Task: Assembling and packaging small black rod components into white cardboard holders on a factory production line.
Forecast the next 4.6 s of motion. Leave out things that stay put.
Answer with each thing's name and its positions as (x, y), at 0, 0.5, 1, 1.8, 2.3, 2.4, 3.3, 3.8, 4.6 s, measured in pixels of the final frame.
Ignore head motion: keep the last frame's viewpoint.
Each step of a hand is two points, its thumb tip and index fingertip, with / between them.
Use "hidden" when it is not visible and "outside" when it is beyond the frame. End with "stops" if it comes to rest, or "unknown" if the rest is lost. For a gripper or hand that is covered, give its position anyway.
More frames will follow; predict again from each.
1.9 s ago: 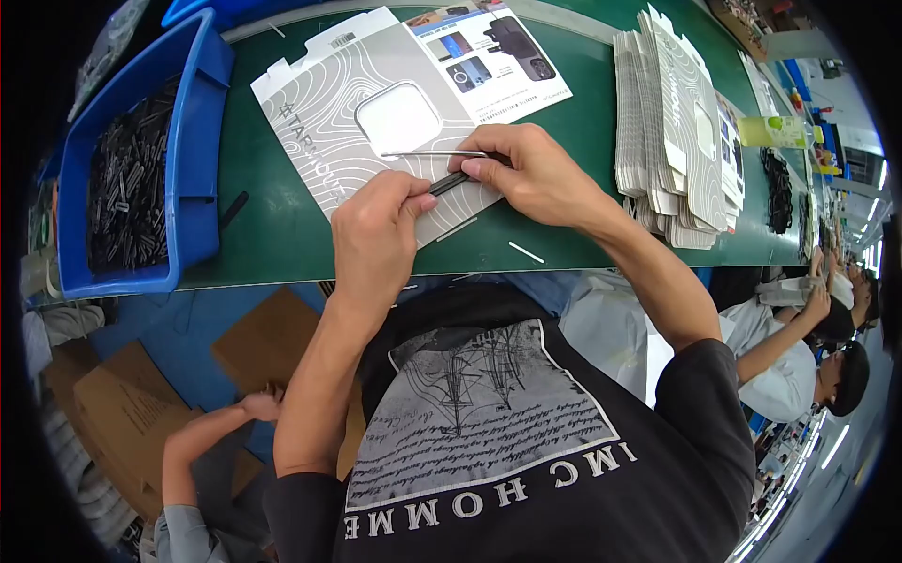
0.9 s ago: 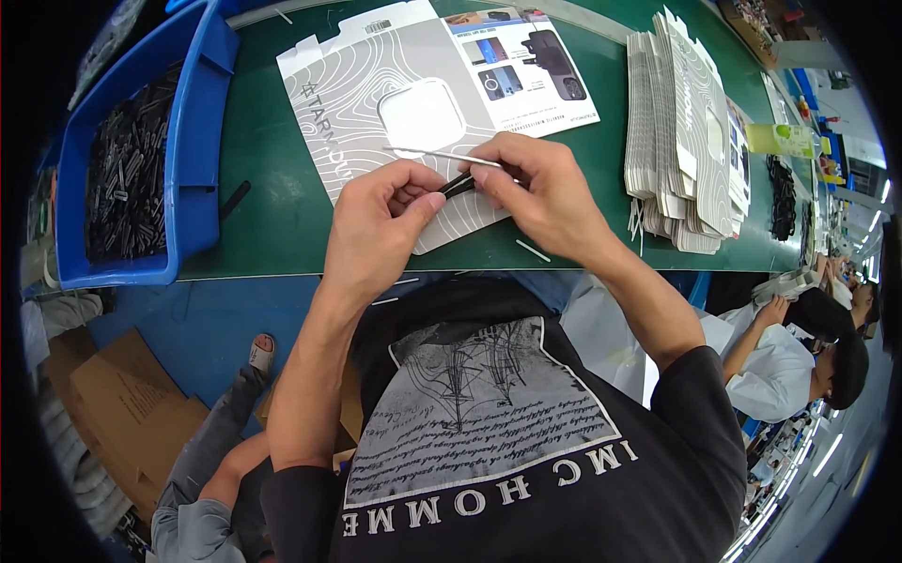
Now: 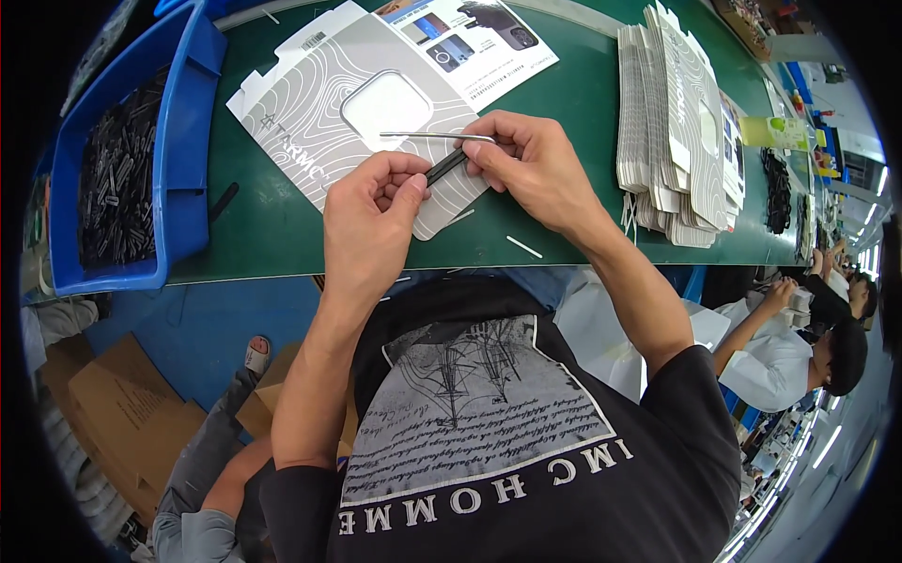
thin metal tool: (444, 137) (440, 134) (444, 134) (461, 148) (458, 138) (460, 151) (455, 167) (469, 164) (486, 147)
black slotted plastic clip: (444, 166) (446, 167) (451, 166) (447, 165) (441, 152) (443, 167) (453, 173) (458, 174) (466, 169)
left hand: (421, 188)/(432, 175) (423, 187)/(432, 176) (427, 192)/(433, 180) (428, 182)/(437, 168) (429, 183)/(434, 169) (429, 185)/(434, 171) (439, 205)/(432, 150) (444, 203)/(441, 150) (462, 187)/(462, 140)
right hand: (470, 150)/(460, 151) (464, 148)/(465, 159) (466, 149)/(462, 157) (480, 153)/(479, 147) (474, 159)/(478, 152) (474, 159)/(478, 151) (504, 155)/(507, 147) (513, 153)/(515, 149) (525, 134)/(533, 130)

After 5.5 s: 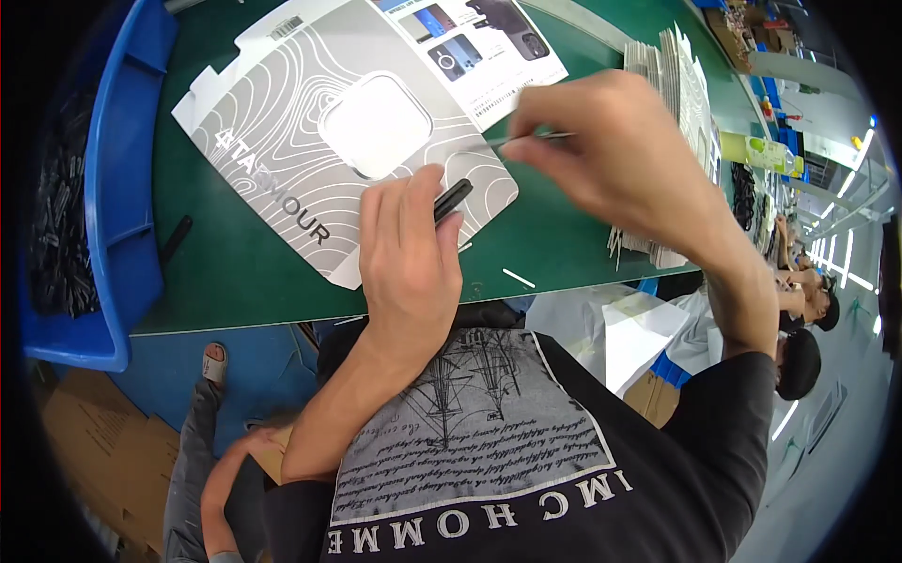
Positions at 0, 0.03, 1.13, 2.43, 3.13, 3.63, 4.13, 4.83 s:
grey and white printed flat carton: (381, 115) (378, 114) (750, 99) stops
grey and white printed flat carton: (698, 99) (698, 99) (627, 121) (403, 115) (397, 121) (397, 121) (398, 76) (434, 44)
thin metal tool: (514, 139) (531, 125) (714, 161) hidden hidden hidden (771, 43) (560, 117)
black plastic hang hook: hidden hidden hidden hidden hidden hidden (721, 26) (508, 144)
left hand: (446, 208)/(455, 173) (441, 212)/(449, 178) (641, 27)/(622, 0) (461, 284)/(427, 203) (435, 280)/(441, 249) (431, 279)/(438, 250) (401, 235)/(413, 207) (440, 189)/(431, 162)
right hand: (544, 151)/(538, 133) (551, 146)/(548, 126) (714, 178)/(706, 173) unknown

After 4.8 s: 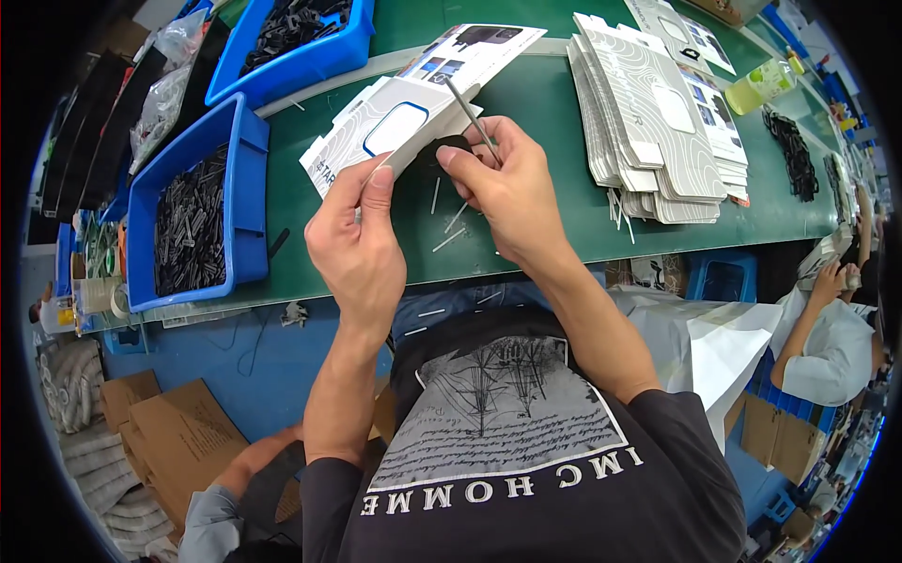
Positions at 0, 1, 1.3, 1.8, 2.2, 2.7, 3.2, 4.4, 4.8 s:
grey and white printed flat carton: (409, 113) (412, 127) (408, 134) (399, 151) (404, 149) (402, 168) (402, 168) (417, 148) (418, 149)
thin metal tool: (475, 121) (482, 156) (506, 150) (505, 152) (578, 175) (239, 217) (220, 209) (443, 179) (445, 187)
black plastic hang hook: (448, 149) (436, 174) (436, 183) (442, 189) (447, 194) hidden hidden hidden hidden
left hand: (388, 172)/(394, 166) (416, 210)/(419, 193) (429, 201)/(428, 191) (435, 203)/(437, 199) (446, 206)/(443, 198) (465, 207)/(459, 200) (459, 210)/(454, 199) (436, 228)/(424, 195) (424, 229)/(427, 224)
right hand: (447, 156)/(457, 147) (446, 184)/(444, 159) (468, 175)/(458, 178) (474, 165)/(458, 183) (519, 152)/(504, 160) (251, 196)/(250, 192) (231, 187)/(230, 186) (453, 203)/(450, 200) (464, 202)/(460, 204)

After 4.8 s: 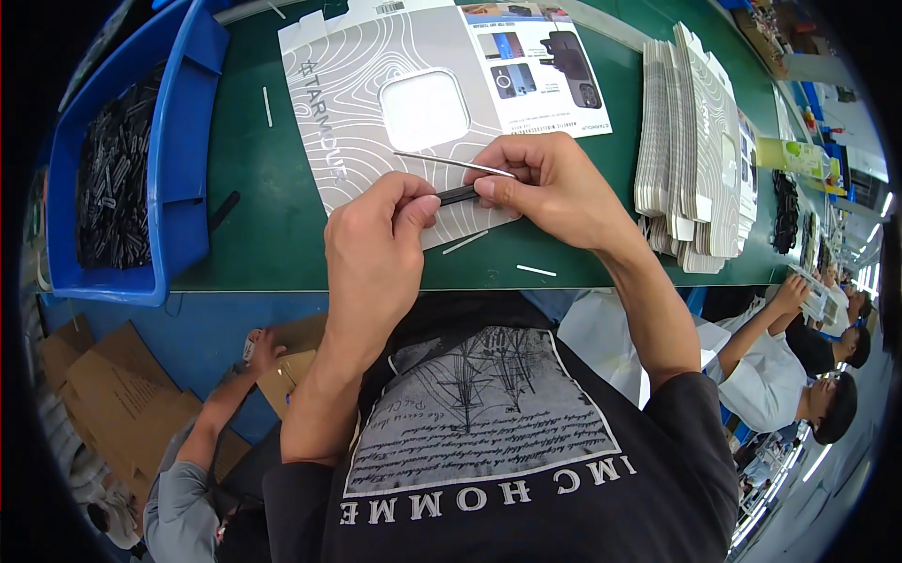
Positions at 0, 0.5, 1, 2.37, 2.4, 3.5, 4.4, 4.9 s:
thin metal tool: (459, 163) (474, 164) (473, 168) (475, 185) (474, 186) (499, 183) (504, 183) (490, 178)
left hand: (424, 213)/(429, 207) (430, 212)/(433, 211) (434, 201)/(436, 200) (432, 221)/(438, 174) (433, 221)/(438, 173) (456, 213)/(469, 160) (461, 213)/(477, 168) (460, 213)/(476, 175)
right hand: (481, 189)/(475, 189) (488, 188)/(478, 188) (491, 186)/(483, 185) (515, 185)/(525, 180) (515, 187)/(524, 182) (551, 181)/(559, 179) (555, 186)/(568, 184) (546, 175)/(562, 176)

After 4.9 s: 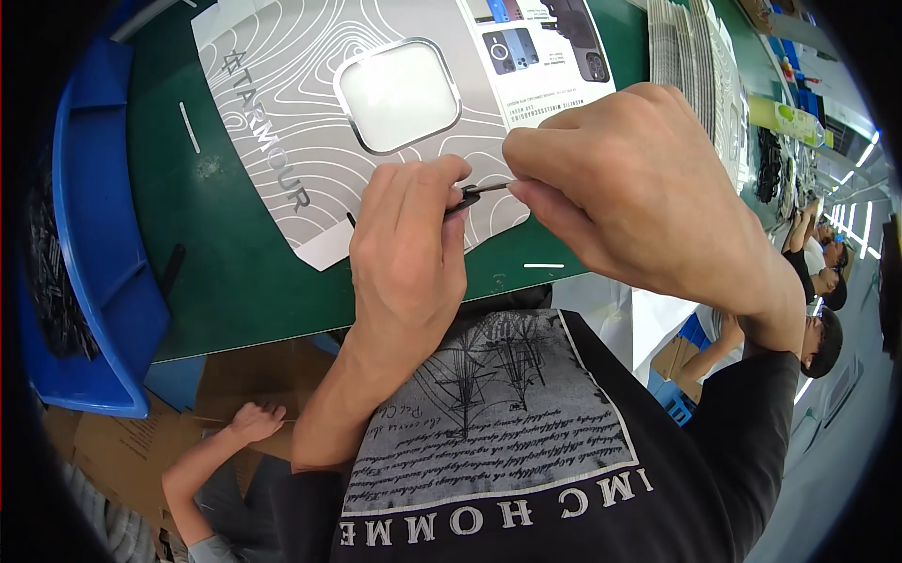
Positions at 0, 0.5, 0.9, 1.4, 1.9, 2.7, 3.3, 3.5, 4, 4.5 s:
grey and white printed flat carton: (403, 87) (407, 83) (411, 80) (404, 90) outside outside stops
grey and white printed flat carton: (727, 84) (727, 84) (727, 84) (727, 84) (727, 84) (690, 113) (687, 90) (700, 88) (689, 98) (732, 123)
thin metal tool: (496, 186) (484, 186) (484, 185) (602, 200) (757, 167) (727, 131) (732, 129) (734, 129) (737, 128) hidden
black plastic hang hook: hidden hidden hidden (457, 213) (656, 55) outside stops
black slotted plastic clip: (465, 200) (468, 197) (471, 195) (454, 201) (720, 64) outside hidden hidden hidden hidden
right hand: (563, 176)/(589, 186) (547, 180)/(561, 183) (543, 181)/(532, 171) (625, 218)/(630, 209) (760, 174)/(752, 167) (734, 149)/(731, 149) (731, 125)/(726, 127) (731, 123)/(724, 121) (738, 138)/(729, 140) (783, 165)/(769, 154)

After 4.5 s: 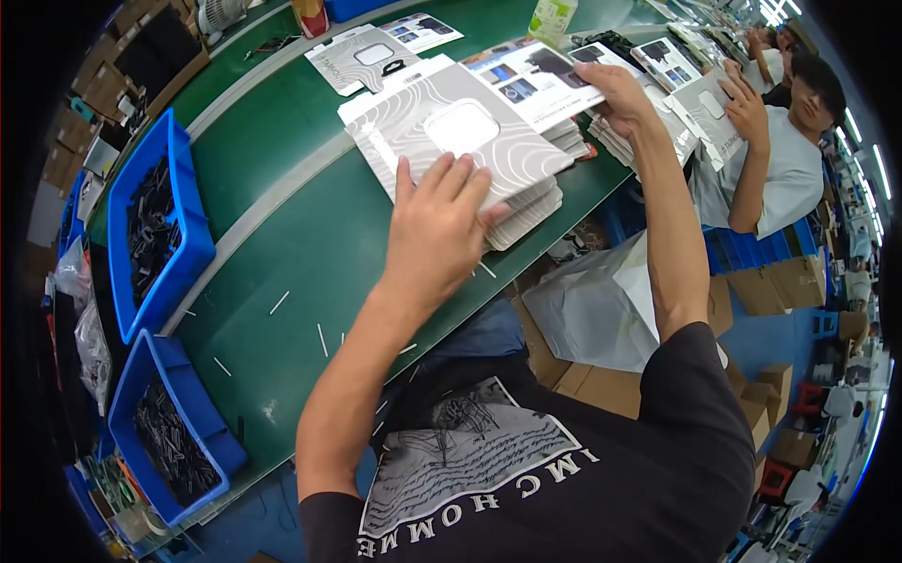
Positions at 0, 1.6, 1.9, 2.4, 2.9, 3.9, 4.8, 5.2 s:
grey and white printed flat carton: (472, 120) (260, 297) (268, 268) (269, 273) (266, 272) (284, 293) (303, 328) (303, 328)
thin metal tool: hidden (251, 233) (334, 232) (316, 252) (309, 251) (336, 256) (199, 440) (161, 425)
black plastic hang hook: hidden (239, 231) (302, 273) (306, 288) (298, 311) (323, 321) hidden hidden
left hand: (492, 206)/(482, 172) (290, 344)/(289, 343) (270, 318)/(273, 315) (285, 323)/(284, 316) (288, 330)/(289, 319) (327, 336)/(325, 327) (354, 320)/(346, 313) (358, 322)/(351, 317)
right hand: (578, 62)/(567, 72) (224, 218)/(222, 213) (315, 279)/(320, 261) (311, 294)/(320, 260) (311, 299)/(310, 270) (338, 300)/(334, 305) (198, 412)/(197, 412) (180, 410)/(181, 409)

